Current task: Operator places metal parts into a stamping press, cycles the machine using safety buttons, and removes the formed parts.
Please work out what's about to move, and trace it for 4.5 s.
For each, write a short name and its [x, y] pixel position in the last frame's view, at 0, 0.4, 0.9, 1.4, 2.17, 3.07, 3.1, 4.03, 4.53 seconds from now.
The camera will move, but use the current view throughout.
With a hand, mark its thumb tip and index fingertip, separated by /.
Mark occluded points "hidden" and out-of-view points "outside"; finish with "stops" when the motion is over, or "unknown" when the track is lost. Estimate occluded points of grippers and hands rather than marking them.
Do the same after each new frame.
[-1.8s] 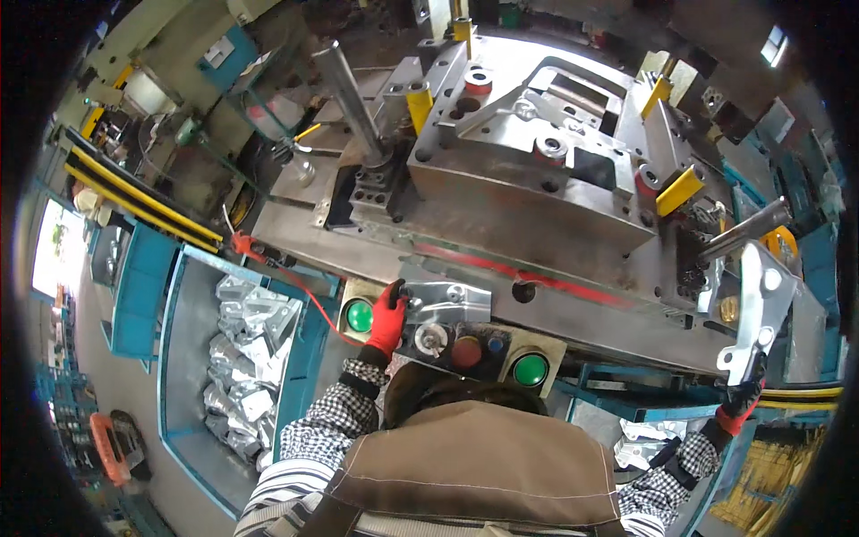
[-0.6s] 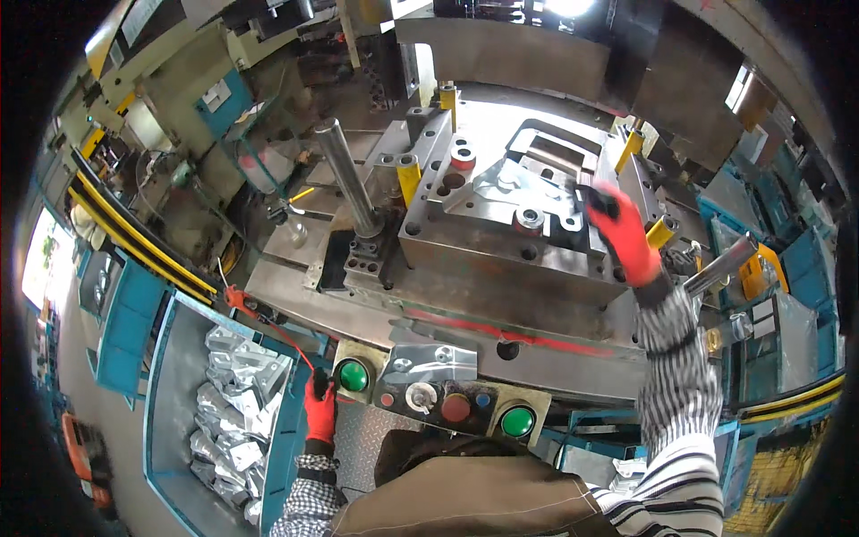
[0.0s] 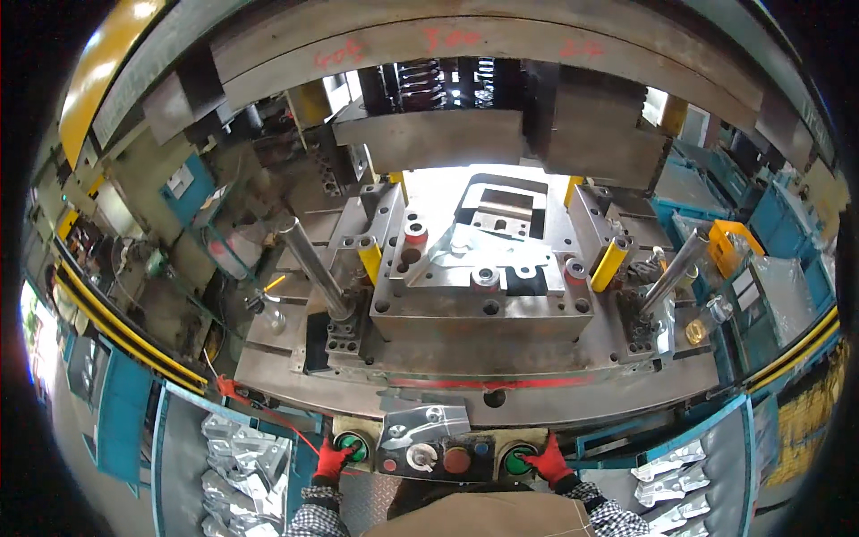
stamped silver metal bracket: [481, 251] [481, 251] [481, 251] [481, 251] [479, 247] [435, 413] [431, 414] [427, 422] [429, 423]
stamped silver metal bracket: hidden hidden hidden hidden hidden [676, 306] [670, 307] [650, 327] [512, 236]
left hand: [353, 445]/[337, 426] [346, 448]/[332, 425] [347, 445]/[334, 427] [336, 423]/[328, 410] [445, 230]/[430, 209] [393, 430]/[384, 409] [395, 429]/[385, 408] [387, 424]/[376, 409] [344, 465]/[329, 452]
right hand: [516, 455]/[540, 426] [516, 454]/[538, 424] [519, 451]/[540, 424] [515, 455]/[535, 424] [615, 431]/[624, 418] [663, 324]/[676, 322] [663, 324]/[676, 323] [669, 349]/[669, 324] [534, 234]/[522, 231]

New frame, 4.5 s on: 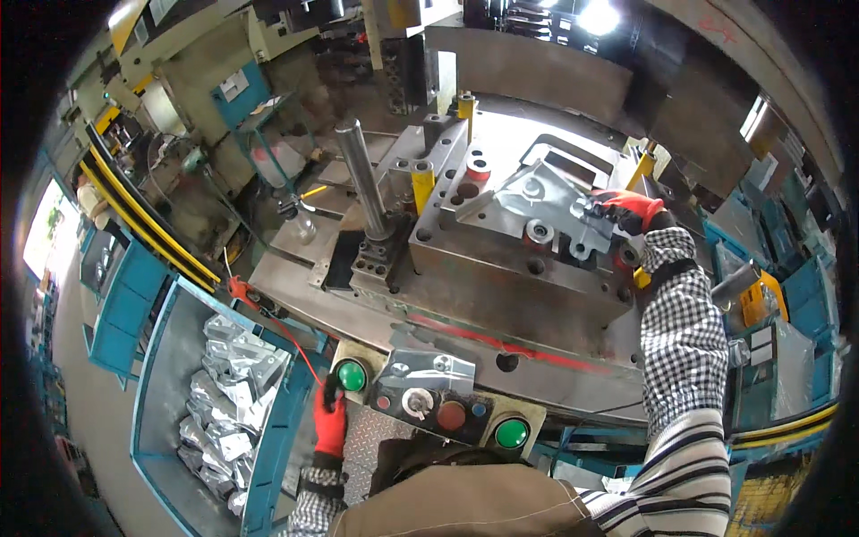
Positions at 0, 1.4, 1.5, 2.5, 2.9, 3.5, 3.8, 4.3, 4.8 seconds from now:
stamped silver metal bracket: [553, 204] [522, 215] [522, 215] [522, 215] [522, 215] [510, 201] [523, 209] [429, 370] [421, 372]
stamped silver metal bracket: hidden hidden hidden hidden hidden hidden [675, 331] [680, 326] [706, 352]
left hand: [328, 402]/[316, 386] [340, 383]/[330, 363] [339, 383]/[329, 363] [336, 381]/[325, 361] [388, 285]/[386, 268] [477, 169]/[474, 145] [435, 188]/[445, 156] [383, 375]/[382, 353] [380, 375]/[363, 351]
right hand: [575, 208]/[563, 202] [504, 430]/[525, 411] [505, 430]/[526, 412] [505, 428]/[526, 409] [510, 427]/[528, 406] [606, 428]/[619, 419] [668, 357]/[688, 352] [675, 337]/[686, 335] [708, 404]/[708, 391]

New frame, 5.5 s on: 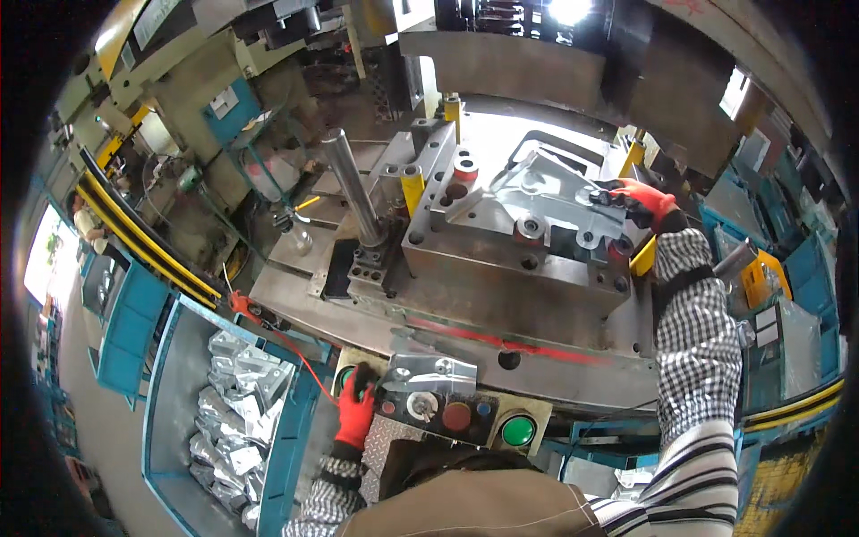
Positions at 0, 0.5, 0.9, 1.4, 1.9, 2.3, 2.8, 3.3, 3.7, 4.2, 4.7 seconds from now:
stamped silver metal bracket: [557, 195] [513, 203] [528, 202] [528, 202] [528, 202] [528, 202] [528, 202] [522, 197] [534, 177] [418, 368] [434, 372]
left hand: [369, 385]/[357, 364] [322, 410]/[314, 395] [335, 383]/[311, 362] [350, 389]/[335, 366] [349, 387]/[333, 366] [354, 389]/[341, 366] [359, 336]/[356, 319] [498, 183]/[490, 157] [496, 159]/[494, 129] [360, 368]/[355, 341] [386, 377]/[373, 361]
right hand: [603, 199]/[590, 194] [546, 206]/[543, 198] [556, 413]/[560, 390] [518, 427]/[538, 407] [516, 427]/[536, 404] [519, 428]/[539, 405] [521, 428]/[542, 406] [556, 438]/[570, 429] [672, 397]/[691, 386] [681, 335]/[692, 330] [691, 327]/[705, 316]

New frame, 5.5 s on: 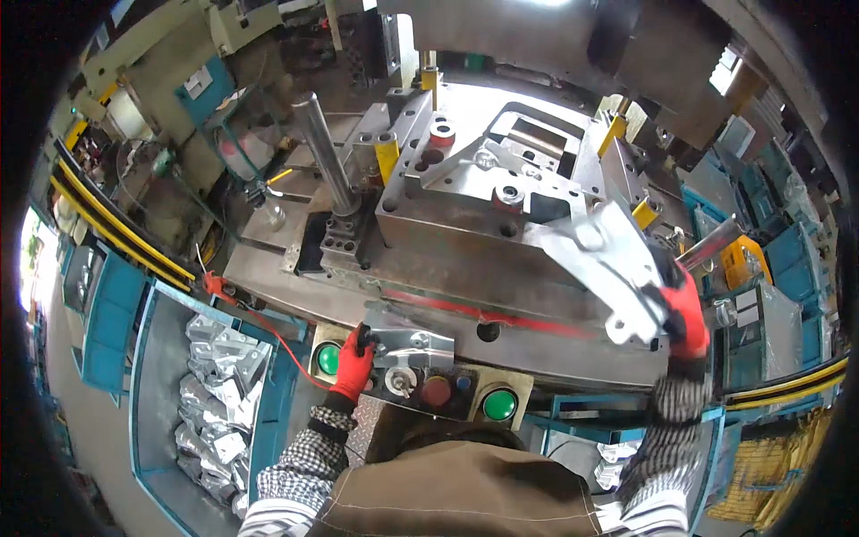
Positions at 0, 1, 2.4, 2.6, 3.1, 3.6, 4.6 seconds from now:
stamped silver metal bracket: [607, 266] [497, 168] [497, 168] [497, 168] [497, 168] [497, 168] [386, 340]
stamped silver metal bracket: hidden hidden hidden hidden hidden [690, 307] [685, 290]
left hand: [367, 345]/[360, 322] [318, 374]/[298, 355] [326, 360]/[312, 341] [327, 359]/[317, 342] [317, 344]/[316, 333] [473, 144]/[467, 113] [313, 331]/[318, 306]
right hand: [648, 288]/[645, 248] [521, 212]/[520, 171] [498, 406]/[513, 382] [502, 405]/[517, 382] [499, 403]/[511, 383] [521, 407]/[526, 391] [675, 306]/[685, 309]

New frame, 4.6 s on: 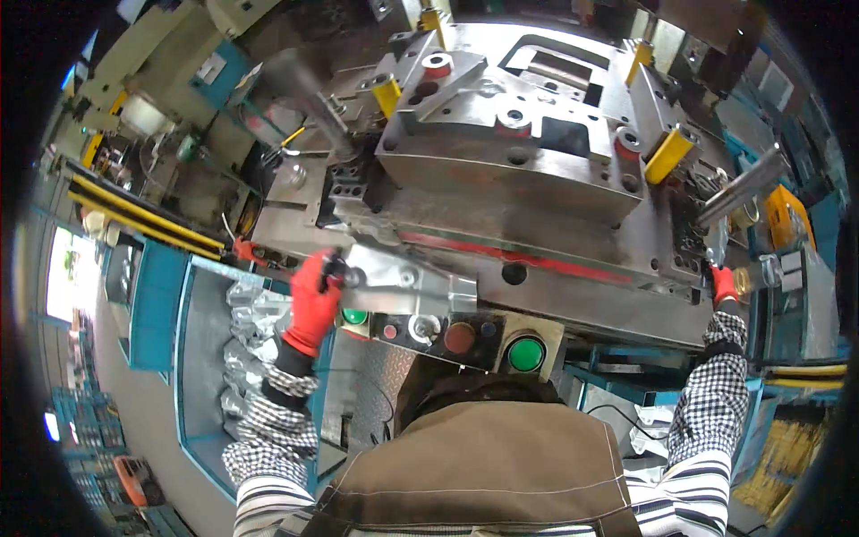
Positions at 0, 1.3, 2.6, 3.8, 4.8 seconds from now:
stamped silver metal bracket: [403, 283] [433, 292] stops
stamped silver metal bracket: [717, 244] [611, 127] [537, 113] hidden [514, 100]
left hand: [323, 275]/[328, 249] [386, 287]/[377, 268] [353, 312]/[337, 291] [350, 312]/[334, 291] [494, 75]/[482, 51]
right hand: [706, 262]/[716, 267] [666, 159]/[651, 142] [531, 356]/[550, 329] [523, 350]/[541, 330] [598, 372]/[609, 362]

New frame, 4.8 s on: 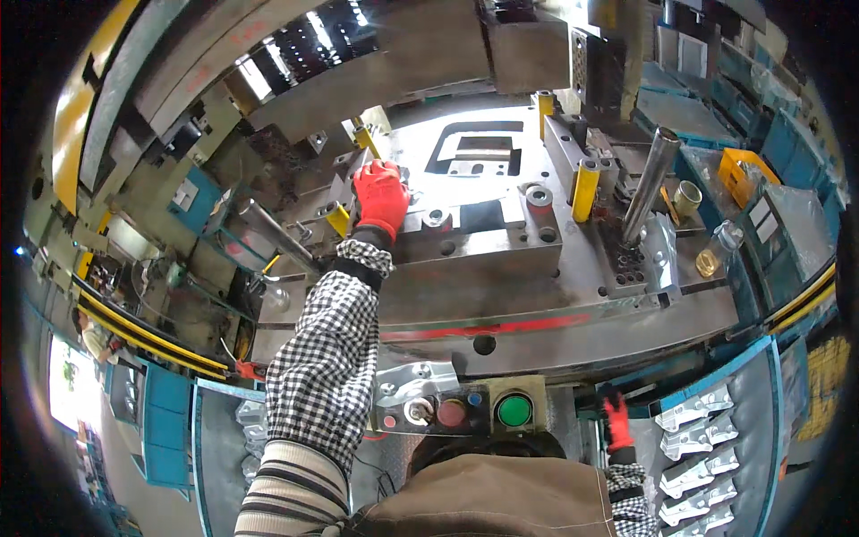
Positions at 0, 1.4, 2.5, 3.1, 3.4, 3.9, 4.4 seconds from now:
stamped silver metal bracket: [432, 195] [411, 377] stops
stamped silver metal bracket: [660, 252] [676, 242] [679, 335] [471, 176] [449, 194] [461, 191] [461, 191]
left hand: [402, 184]/[386, 167] [373, 400]/[353, 388] [382, 389]/[368, 374] [357, 419]/[340, 405] [339, 443]/[328, 432] [351, 407]/[329, 396] [359, 408]/[344, 392]
right hand: [601, 400]/[610, 387] [668, 264]/[685, 264] [682, 349]/[685, 324] [506, 156]/[497, 157] [476, 185]/[474, 185] [554, 397]/[555, 379] [525, 405]/[544, 377]

